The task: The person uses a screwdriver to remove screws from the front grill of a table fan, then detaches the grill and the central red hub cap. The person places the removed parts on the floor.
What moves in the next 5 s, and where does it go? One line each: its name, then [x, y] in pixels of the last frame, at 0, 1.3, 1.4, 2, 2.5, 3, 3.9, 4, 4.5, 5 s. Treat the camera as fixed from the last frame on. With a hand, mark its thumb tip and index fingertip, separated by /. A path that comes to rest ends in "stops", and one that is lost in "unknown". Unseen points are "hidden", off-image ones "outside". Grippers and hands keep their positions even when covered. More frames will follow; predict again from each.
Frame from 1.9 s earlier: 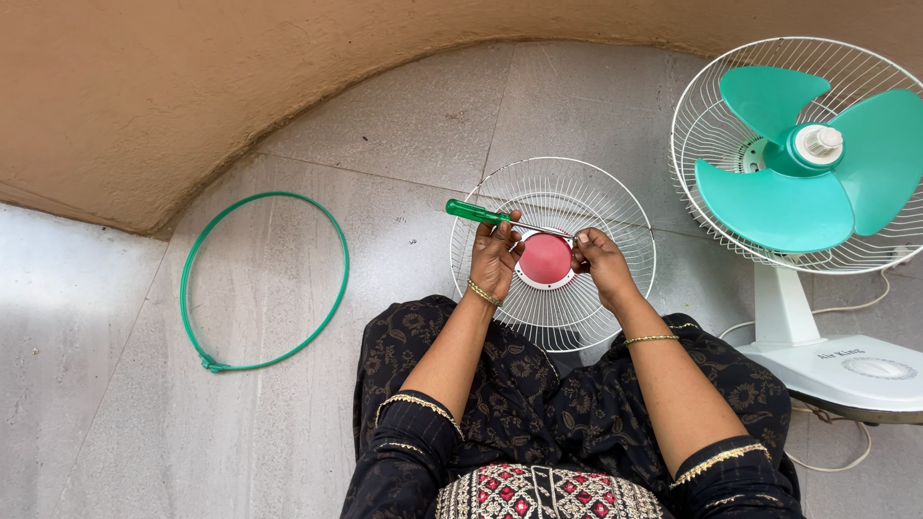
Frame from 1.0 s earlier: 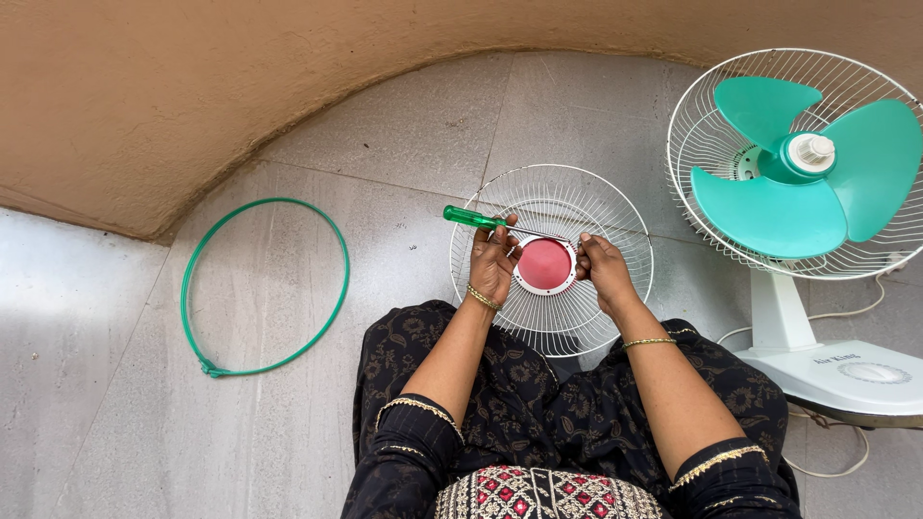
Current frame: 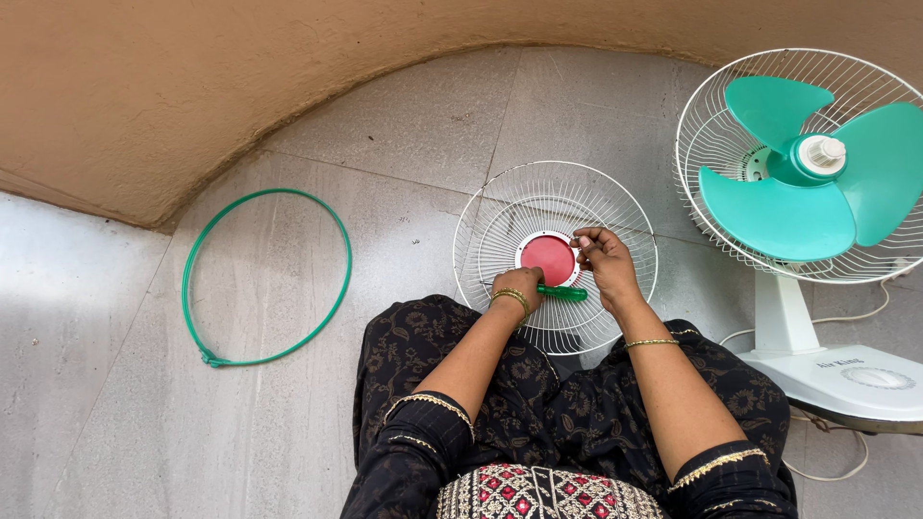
green-handled screwdriver: [545, 291] [544, 295] [544, 295] [544, 295] [544, 295] [544, 295] [557, 282] [571, 254] [625, 240] [632, 221]
white wire front grill: [555, 258] [555, 258] [555, 258] [555, 258] [555, 258] [555, 258] [555, 258] [555, 258] [546, 235] [533, 211]
small metal screw: [574, 241] [565, 248] [564, 248] [426, 206] [420, 230] [417, 232] [410, 236] stops
left hand: [542, 297]/[539, 282] [561, 252]/[560, 247] [561, 253]/[558, 250] [433, 210]/[432, 214] [419, 230]/[409, 236] [415, 209]/[410, 216] unknown
right hand: [581, 239]/[575, 236] [571, 248]/[565, 243] [571, 248]/[565, 244] [565, 246]/[561, 250] [564, 241]/[560, 245] [563, 242]/[559, 245] [559, 286]/[565, 270] [574, 261]/[582, 246] [619, 248]/[632, 234] [614, 225]/[619, 225]

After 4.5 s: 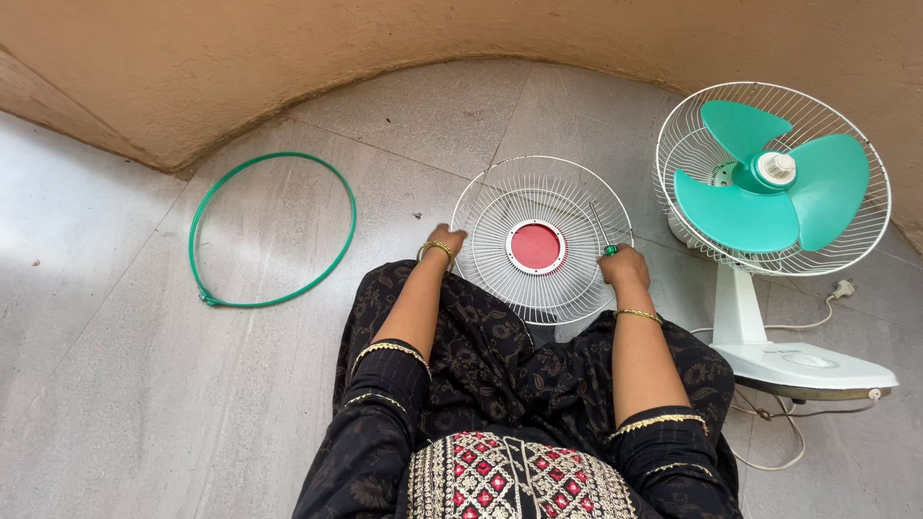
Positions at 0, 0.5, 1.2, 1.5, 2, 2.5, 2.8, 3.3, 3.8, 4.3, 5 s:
green-handled screwdriver: [609, 248] [616, 224] [672, 222] [679, 216] [567, 260] [569, 269] [606, 236] [597, 195] [560, 229] [562, 231] [568, 219]
white wire front grill: [539, 241] [532, 214] [534, 229] [536, 246] [496, 168] [491, 177] [508, 212] [505, 227] [505, 228] [507, 225] [511, 220]
red round hub cap: [535, 247] [535, 247] [535, 247] [535, 247] [542, 250] [570, 235] [619, 215] stops
left hand: [465, 233]/[442, 221] [449, 206]/[441, 210] [384, 192]/[415, 189] [415, 193]/[453, 200] [367, 198]/[381, 203] [368, 196]/[388, 201] [391, 192]/[414, 204] [405, 195]/[426, 208] [420, 202]/[431, 216] [430, 210]/[435, 220] [429, 210]/[430, 224]
right hand: [602, 259]/[615, 250] [600, 233]/[604, 233] [665, 212]/[661, 213] [652, 219]/[658, 208] [561, 271]/[563, 255] [568, 285]/[569, 269] [599, 241]/[607, 237] [600, 222]/[610, 207] [571, 247]/[573, 236] [571, 252]/[575, 240] [583, 235]/[601, 233]

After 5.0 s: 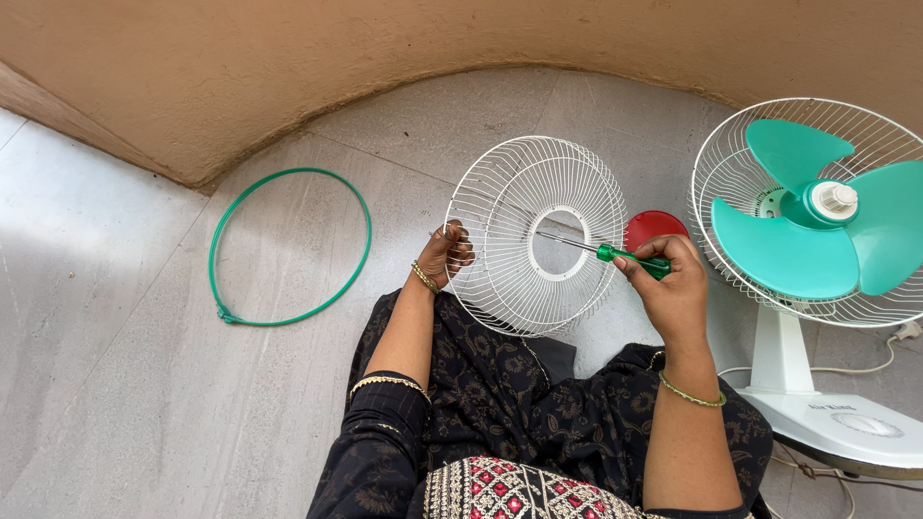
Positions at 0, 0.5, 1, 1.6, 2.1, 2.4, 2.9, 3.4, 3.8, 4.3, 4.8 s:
green-handled screwdriver: [600, 251] [595, 253] [591, 252] [589, 253] [602, 245] [608, 273] [597, 272] [619, 258] [613, 264] [598, 272] [600, 269]
right hand: [616, 263]/[637, 261] [610, 264]/[630, 261] [612, 273]/[625, 257] [607, 253]/[629, 264] [626, 269]/[629, 250] [627, 287]/[635, 268] [617, 289]/[627, 268] [633, 272]/[646, 257] [634, 274]/[648, 258] [617, 281]/[628, 264] [619, 264]/[640, 268]

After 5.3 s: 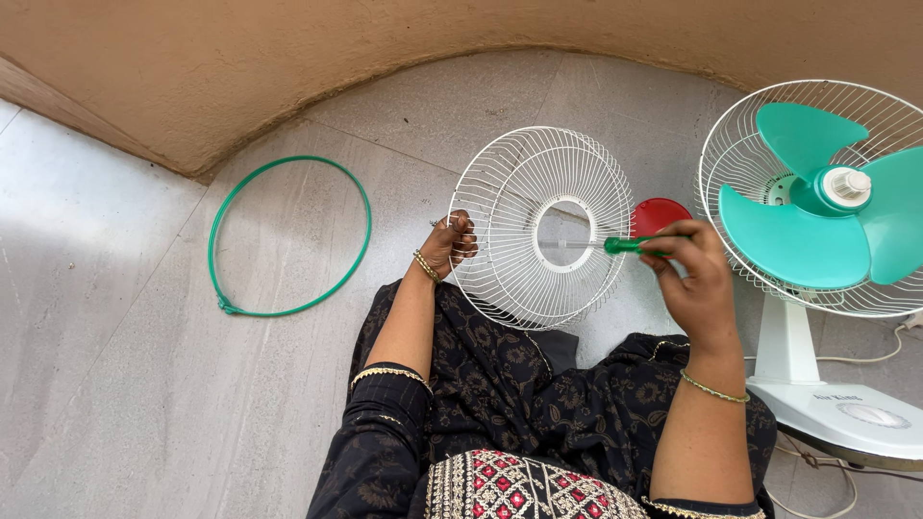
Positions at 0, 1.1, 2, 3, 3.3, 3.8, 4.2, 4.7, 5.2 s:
green-handled screwdriver: [610, 245] [632, 223] [659, 313] [650, 269] hidden hidden hidden [694, 308] [694, 308]
white wire front grill: [544, 228] [546, 233] [557, 255] stops
red round hub cap: [660, 226] [660, 226] [660, 226] [660, 226] [660, 226] [684, 242] [690, 254] [667, 221] [571, 257]
left hand: [461, 218]/[457, 231] [472, 220]/[467, 234] [496, 237]/[476, 253] [489, 243]/[468, 251] [490, 246]/[469, 250] [487, 245]/[465, 250] [483, 245]/[466, 251] [482, 236]/[463, 231] [520, 251]/[531, 250]
right hand: [644, 259]/[647, 246] [650, 232]/[674, 232] [649, 294]/[655, 282] [645, 278]/[666, 264] [650, 268]/[665, 239] [649, 271]/[660, 257] [648, 268]/[664, 264] [651, 230]/[659, 229] [623, 245]/[625, 241]

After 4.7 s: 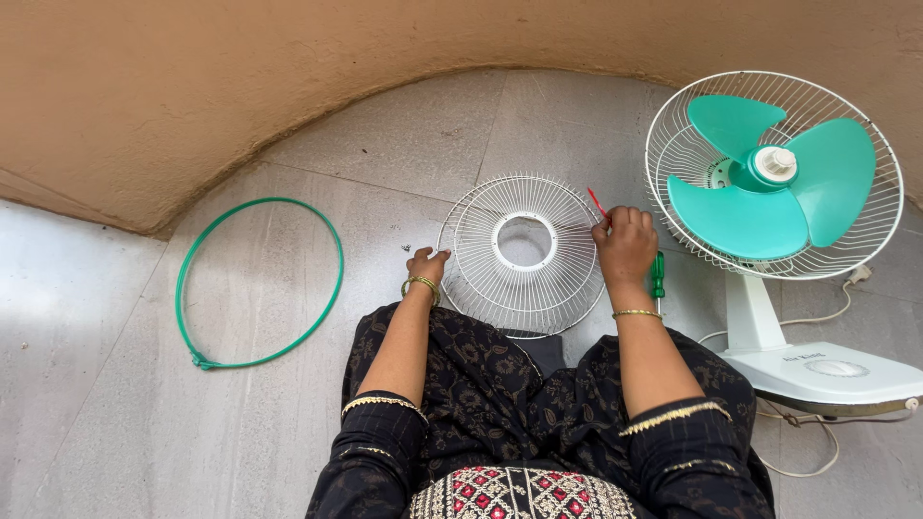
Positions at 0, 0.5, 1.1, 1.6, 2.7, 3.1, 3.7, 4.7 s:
red round hub cap: [598, 208] [530, 254] [518, 247] [518, 250] [514, 241] stops
left hand: [449, 250]/[430, 249] [486, 260]/[496, 257] [481, 255]/[485, 254] [483, 255]/[487, 253] [485, 255]/[490, 238] [479, 260]/[492, 244] stops
right hand: [605, 222]/[611, 220] [580, 240]/[581, 236] [569, 245]/[568, 239] [563, 249]/[568, 240] [561, 260]/[555, 262] [558, 259]/[555, 255] [560, 261]/[560, 245] [557, 262]/[556, 246]

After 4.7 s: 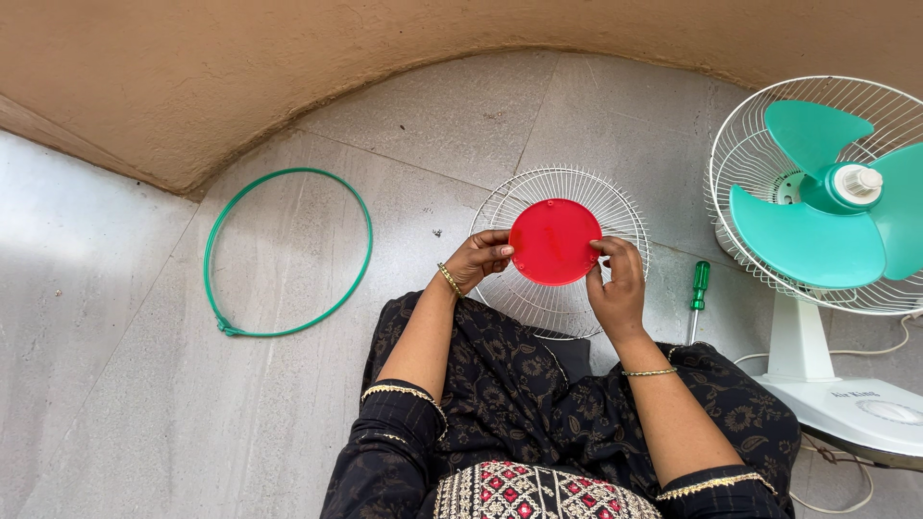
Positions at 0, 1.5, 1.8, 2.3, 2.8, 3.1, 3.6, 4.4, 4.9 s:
red round hub cap: [555, 242] [561, 246] [559, 244] [569, 234] [577, 243] [570, 245] [564, 232] [563, 244] [562, 245]
left hand: [511, 247]/[520, 237] [528, 243]/[525, 234] [529, 247]/[526, 230] [533, 240]/[530, 236] [549, 266]/[540, 272] [546, 266]/[536, 273] [528, 239]/[527, 236] [532, 239]/[525, 224] [534, 241]/[523, 221]
right hand: [591, 261]/[593, 244] [592, 251]/[598, 244] [590, 254]/[595, 245] [597, 243]/[609, 228] [589, 248]/[610, 219] [573, 263]/[597, 221] [588, 251]/[606, 223] [595, 252]/[600, 252] [589, 256]/[599, 252]

